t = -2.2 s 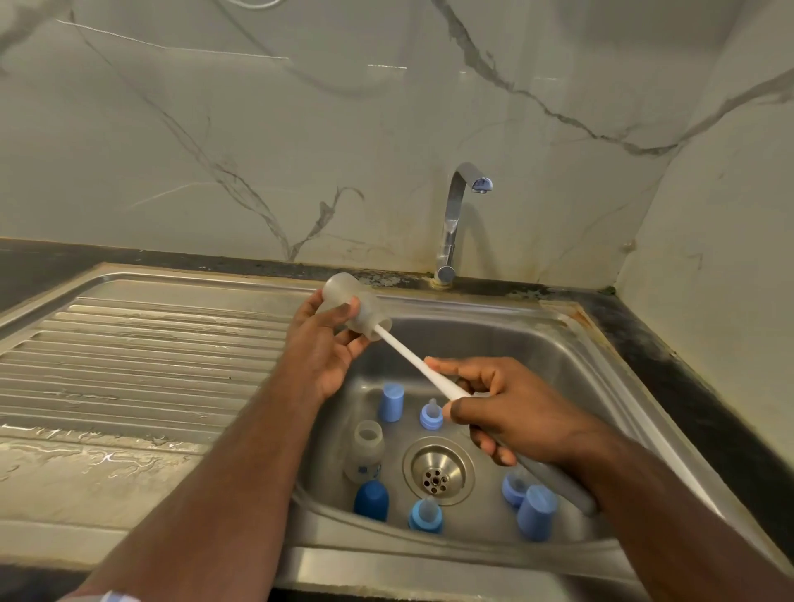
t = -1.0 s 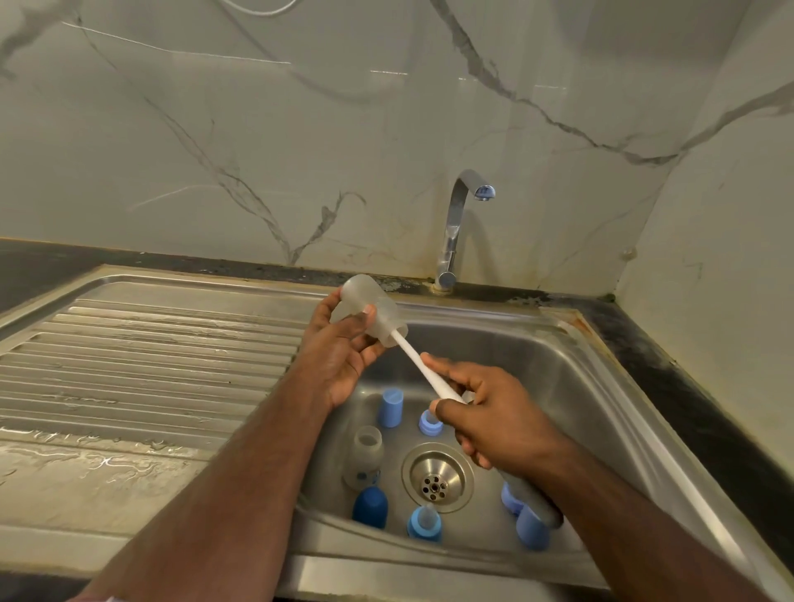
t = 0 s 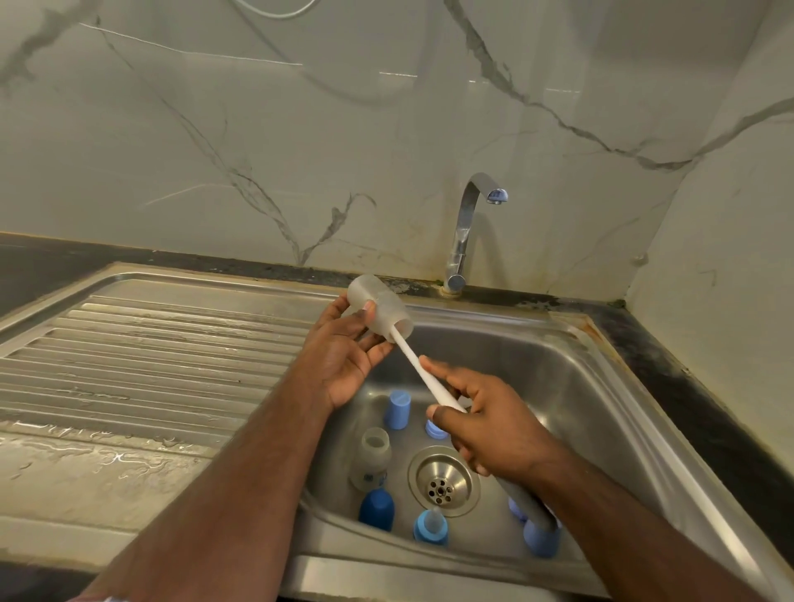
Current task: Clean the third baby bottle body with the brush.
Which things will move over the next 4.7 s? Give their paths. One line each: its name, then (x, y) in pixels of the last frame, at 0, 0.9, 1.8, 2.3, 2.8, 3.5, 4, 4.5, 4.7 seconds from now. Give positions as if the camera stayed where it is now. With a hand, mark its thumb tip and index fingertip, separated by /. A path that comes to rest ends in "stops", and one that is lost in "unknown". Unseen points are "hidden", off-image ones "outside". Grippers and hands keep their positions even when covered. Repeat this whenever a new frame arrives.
translucent baby bottle body: (380, 308) (380, 314) (374, 325) (369, 316) (381, 318) (391, 315) (408, 312) (408, 316) (405, 318)
white and gray bottle brush: (450, 403) (463, 405) (451, 408) (455, 410) (456, 409) (468, 405) (475, 406) (471, 403) (472, 411)
left hand: (377, 308)/(369, 292) (379, 317)/(370, 296) (371, 313)/(366, 312) (363, 306)/(365, 307) (374, 308)/(378, 309) (384, 304)/(384, 298) (399, 304)/(402, 298) (398, 307)/(402, 304) (394, 308)/(397, 306)
right hand: (433, 406)/(418, 352) (447, 413)/(426, 361) (438, 417)/(427, 366) (442, 417)/(425, 369) (441, 410)/(431, 363) (453, 408)/(443, 359) (465, 408)/(459, 363) (459, 403)/(451, 365) (464, 415)/(452, 377)

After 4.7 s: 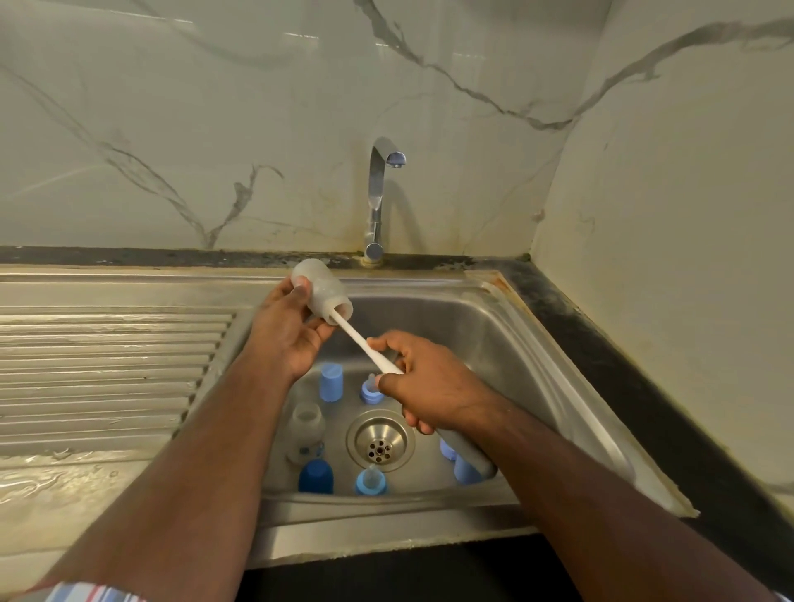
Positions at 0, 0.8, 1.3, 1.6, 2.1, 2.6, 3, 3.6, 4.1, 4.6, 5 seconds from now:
translucent baby bottle body: (323, 290) (325, 294) (321, 293) (320, 291) (312, 302) (308, 299) (303, 298) stops
white and gray bottle brush: (390, 369) (390, 374) (389, 371) (389, 372) (394, 354) (396, 352) (398, 351) (393, 366) (392, 364) (398, 355) (399, 360)
left hand: (308, 281)/(314, 279) (319, 282)/(312, 275) (313, 285)/(307, 280) (313, 281)/(303, 275) (319, 282)/(302, 267) (309, 278)/(295, 261) (305, 279)/(292, 263) (303, 282)/(289, 265) (300, 280)/(288, 265) (300, 282)/(287, 267) (295, 281)/(281, 269)
right hand: (382, 374)/(369, 340) (387, 373)/(367, 336) (381, 372)/(364, 333) (378, 369)/(364, 328) (388, 348)/(372, 319) (390, 344)/(374, 317) (390, 345)/(373, 320) (384, 361)/(365, 338) (384, 361)/(364, 338) (394, 351)/(376, 327) (394, 355)/(375, 333)

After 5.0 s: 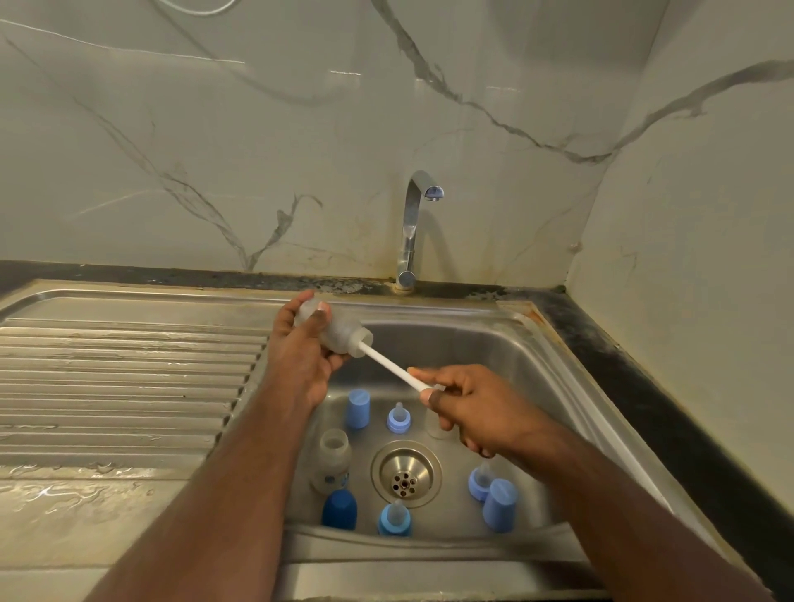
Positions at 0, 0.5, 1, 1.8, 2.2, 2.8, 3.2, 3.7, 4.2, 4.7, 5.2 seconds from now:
translucent baby bottle body: (335, 328) (331, 327) (337, 326) (352, 319) (352, 320) (351, 317) (350, 318) (343, 316) (338, 314) (344, 316) (338, 315)
white and gray bottle brush: (431, 393) (433, 390) (435, 390) (428, 390) (423, 397) (429, 390) (429, 390) (426, 387) (425, 370) (419, 379) (420, 393)
left hand: (330, 307)/(318, 296) (325, 308)/(314, 297) (335, 310)/(323, 293) (347, 314)/(336, 306) (347, 315)/(344, 306) (345, 314)/(342, 305) (344, 315)/(341, 305) (340, 311)/(333, 301) (337, 310)/(322, 301) (345, 313)/(325, 296) (336, 314)/(318, 296)
right hand: (426, 388)/(408, 363) (432, 386)/(410, 363) (432, 387)/(412, 364) (420, 386)/(402, 358) (418, 387)/(398, 363) (417, 380)/(402, 353) (417, 386)/(402, 359) (411, 383)/(397, 351) (436, 391)/(410, 333) (419, 389)/(403, 342) (412, 389)/(398, 357)

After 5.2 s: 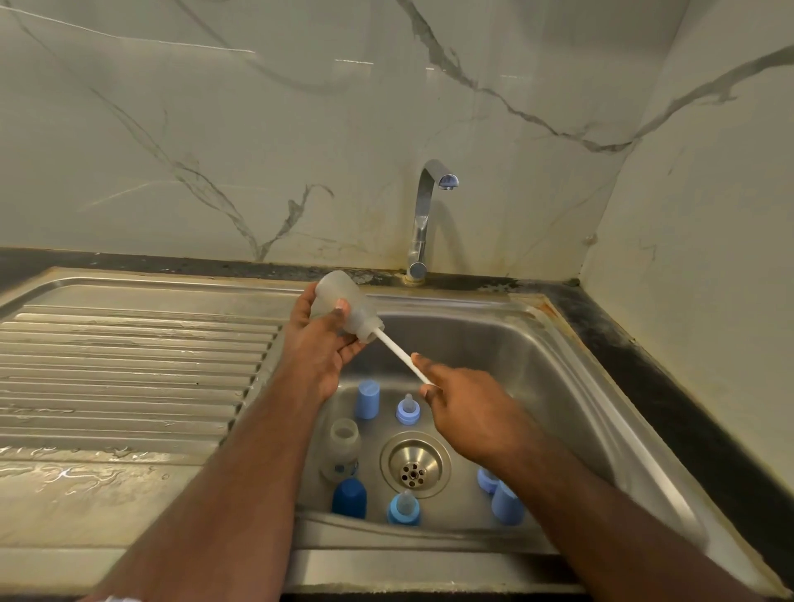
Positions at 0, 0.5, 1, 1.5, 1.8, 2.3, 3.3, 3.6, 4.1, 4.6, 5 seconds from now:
translucent baby bottle body: (349, 305) (329, 306) (328, 310) (330, 312) (326, 324) (348, 324) (351, 323) (355, 324) (356, 319) (346, 311) (323, 309)
white and gray bottle brush: (432, 385) (428, 391) (434, 390) (443, 384) (436, 393) (423, 396) (426, 395) (421, 399) (421, 385) (419, 397) (423, 394)
left hand: (348, 304)/(329, 286) (327, 303)/(305, 288) (324, 306)/(302, 292) (321, 313)/(324, 315) (340, 305)/(334, 320) (352, 314)/(351, 324) (358, 316)/(354, 326) (361, 315)/(360, 327) (367, 313)/(359, 316) (356, 305)/(344, 303) (331, 299)/(323, 301)
right hand: (424, 381)/(409, 349) (422, 386)/(403, 354) (422, 386)/(404, 359) (428, 380)/(415, 344) (421, 388)/(407, 352) (409, 394)/(393, 365) (411, 386)/(402, 354) (403, 390)/(389, 359) (425, 397)/(403, 342) (408, 390)/(394, 355) (413, 386)/(397, 351)

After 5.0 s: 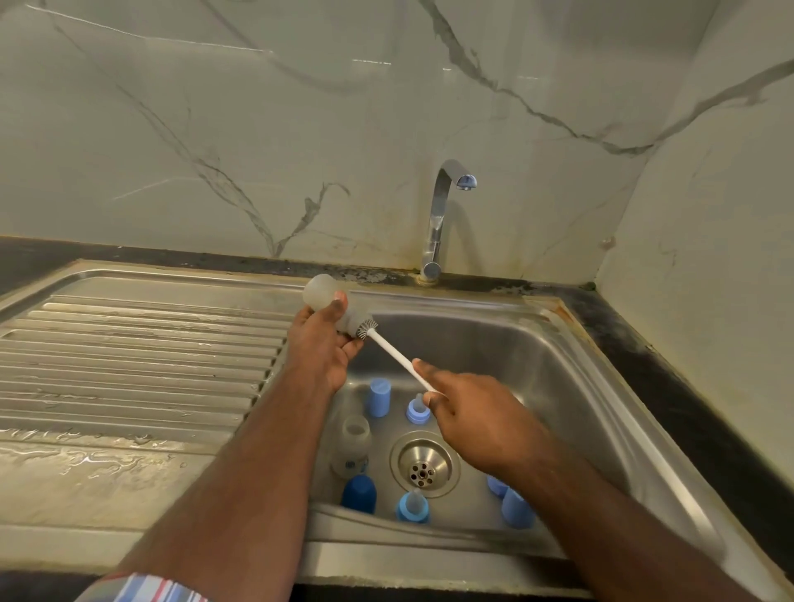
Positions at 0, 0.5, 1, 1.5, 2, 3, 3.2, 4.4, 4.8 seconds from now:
translucent baby bottle body: (339, 307) (357, 313) (353, 312) (346, 309) (345, 306) (344, 309) (341, 310) (348, 311) (370, 312)
white and gray bottle brush: (437, 393) (432, 398) (436, 397) (438, 397) (440, 403) (438, 405) (438, 408) (440, 394) (433, 378)
left hand: (347, 297)/(339, 298) (366, 303)/(360, 310) (364, 306)/(358, 312) (353, 301)/(347, 307) (351, 298)/(350, 304) (346, 299)/(340, 295) (345, 299)/(339, 298) (351, 300)/(345, 296) (379, 306)/(364, 295)
right hand: (427, 385)/(411, 349) (421, 389)/(408, 355) (422, 390)/(408, 358) (428, 392)/(411, 358) (427, 377)/(413, 356) (424, 379)/(409, 361) (422, 381)/(408, 365) (425, 391)/(412, 360) (432, 387)/(421, 334)

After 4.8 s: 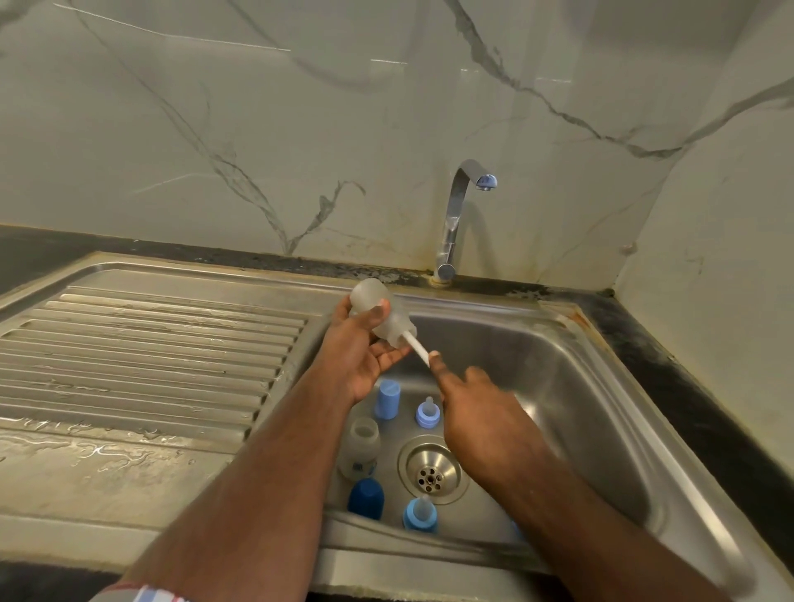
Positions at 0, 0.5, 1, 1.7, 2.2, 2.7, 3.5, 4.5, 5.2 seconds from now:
translucent baby bottle body: (382, 313) (384, 313) (383, 316) (348, 306) (350, 307) (366, 301) (376, 317) (374, 306) (372, 318)
white and gray bottle brush: (445, 382) (444, 381) (446, 402) (444, 389) (452, 405) (465, 404) (443, 416) (456, 403) (441, 414)
left hand: (392, 307)/(376, 295) (394, 309)/(374, 291) (393, 311)/(372, 289) (357, 296)/(329, 286) (358, 299)/(338, 288) (371, 297)/(363, 286) (383, 303)/(379, 322) (372, 299)/(378, 313) (385, 308)/(376, 317)
right hand: (444, 392)/(434, 337) (451, 405)/(433, 339) (441, 404)/(417, 353) (441, 398)/(418, 344) (440, 403)/(417, 353) (437, 400)/(415, 358) (431, 419)/(408, 365) (435, 406)/(418, 360) (424, 420)/(408, 366)

